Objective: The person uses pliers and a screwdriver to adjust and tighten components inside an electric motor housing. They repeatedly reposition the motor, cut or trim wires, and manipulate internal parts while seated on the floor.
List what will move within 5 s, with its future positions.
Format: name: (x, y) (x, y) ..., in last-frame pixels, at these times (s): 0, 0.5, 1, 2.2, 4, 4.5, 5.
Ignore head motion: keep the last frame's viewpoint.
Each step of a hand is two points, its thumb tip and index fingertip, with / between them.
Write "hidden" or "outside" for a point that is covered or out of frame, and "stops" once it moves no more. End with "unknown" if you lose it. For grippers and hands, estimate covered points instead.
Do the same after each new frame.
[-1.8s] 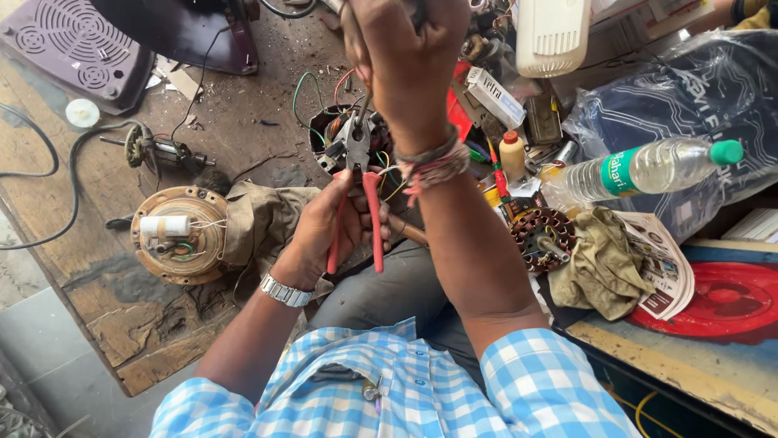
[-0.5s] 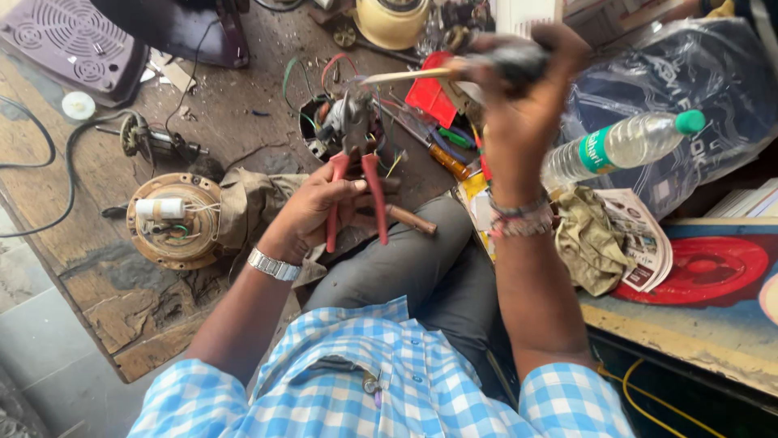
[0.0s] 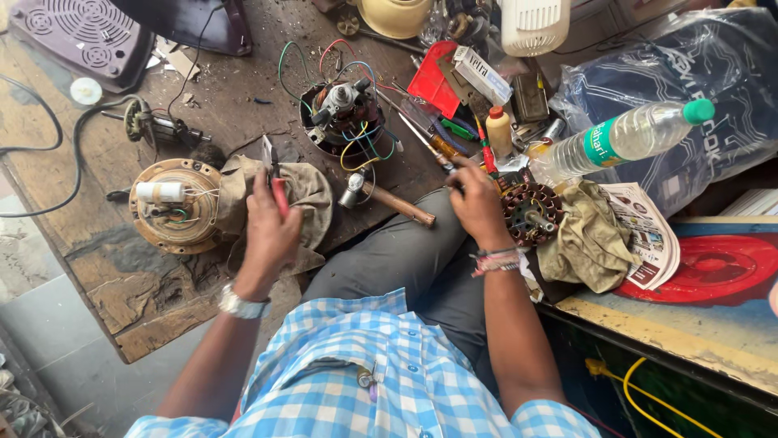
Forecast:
red-handled pliers: (277, 185) (295, 178) stops
black-handled screwdriver: (435, 156) (420, 142) stops
electric motor with colored wires: (343, 117) (343, 117) (336, 91) (362, 129) (349, 125) (356, 125) (356, 124)
left hand: (293, 209)/(265, 169) (347, 144)/(279, 78) (353, 107)/(267, 39) (374, 144)/(356, 108) (320, 114)/(308, 83) (354, 115)/(347, 93) (357, 108)/(350, 98)
right hand: (452, 188)/(453, 182) (386, 212)/(390, 184) (390, 195)/(399, 167) (385, 175)/(398, 147) outside (420, 180)/(425, 170) (396, 194)/(402, 183)

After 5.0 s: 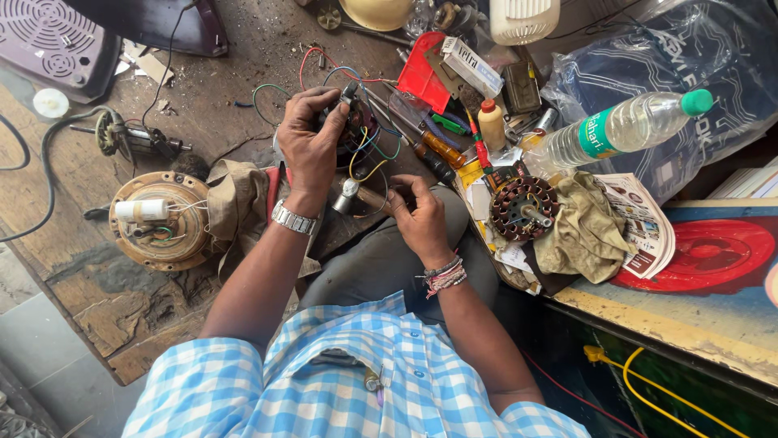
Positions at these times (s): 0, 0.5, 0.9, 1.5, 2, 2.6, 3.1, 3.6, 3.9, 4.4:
red-handled pliers: (275, 185) (298, 209) (311, 194) (395, 256) (397, 149) (370, 151) (366, 154) (411, 137) (431, 174) (406, 185)
left hand: (344, 106)/(336, 97) (341, 111)/(335, 90) (344, 112)/(322, 66) (351, 125)/(323, 72) (354, 116)/(329, 75) (350, 120)/(331, 74) (346, 129)/(335, 81) (352, 116)/(348, 85) (352, 109)/(348, 95) (352, 107)/(344, 96)
right hand: (388, 192)/(394, 180) (293, 235)/(296, 210) (290, 184)/(303, 163) (407, 284)/(384, 248) (421, 183)/(414, 138) (385, 191)/(387, 145) (381, 201)/(382, 154) (443, 167)/(424, 129) (455, 202)/(444, 162) (422, 214)/(421, 188)

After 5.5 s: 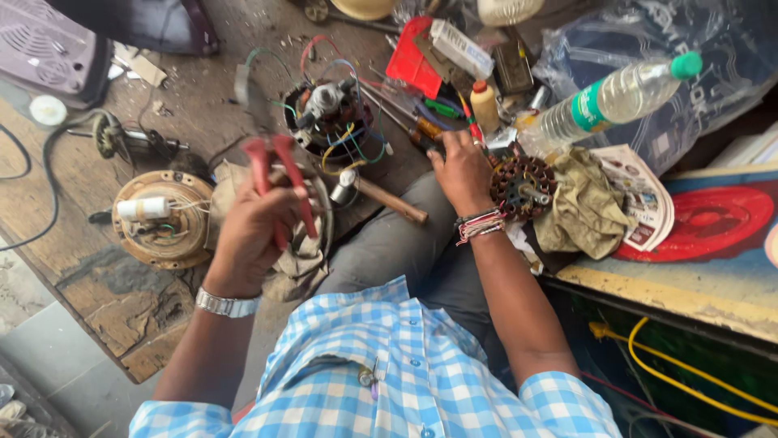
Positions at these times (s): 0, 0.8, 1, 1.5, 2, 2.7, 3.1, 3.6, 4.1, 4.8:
red-handled pliers: (270, 156) (338, 154) (339, 154) (339, 155) (339, 156) (340, 154) (339, 155) (339, 160) (345, 168) (346, 167)
black-handled screwdriver: (416, 134) (417, 135) (418, 135) (421, 137) (480, 33) (358, 25) (341, 30) (328, 42) (359, 48) (353, 57)
left hand: (300, 193)/(293, 142) (333, 207)/(352, 143) (339, 205)/(353, 146) (343, 204)/(354, 148) (342, 183)/(356, 151) (344, 184)/(358, 149) (346, 186)/(356, 150) (343, 194)/(355, 155) (352, 200)/(364, 162) (355, 199)/(363, 164)
right hand: (425, 151)/(438, 137) (428, 157)/(434, 143) (427, 158)/(434, 142) (432, 159)/(436, 138) (507, 53)/outside (349, 56)/outside (344, 24)/outside outside/(308, 36) outside/(404, 26) (386, 2)/(384, 46)

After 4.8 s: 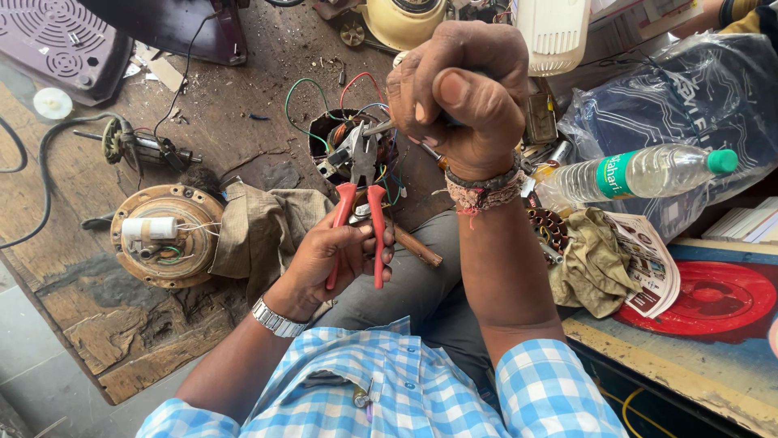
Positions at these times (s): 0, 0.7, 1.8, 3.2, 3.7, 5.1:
red-handled pliers: (361, 197) (358, 196) (364, 198) (359, 189) (359, 189) (313, 203)
black-handled screwdriver: (407, 119) (407, 88) (424, 94) (431, 100) (422, 97) (509, 172)
left hand: (367, 232)/(378, 194) (363, 232)/(375, 192) (367, 235)/(383, 189) (361, 226)/(376, 180) (364, 226)/(376, 181) (314, 252)/(323, 198)
right hand: (458, 79)/(438, 110) (452, 10)/(407, 50) outside/(452, 20) (515, 3)/(473, 47) (488, 10)/(453, 21) (498, 168)/(546, 161)

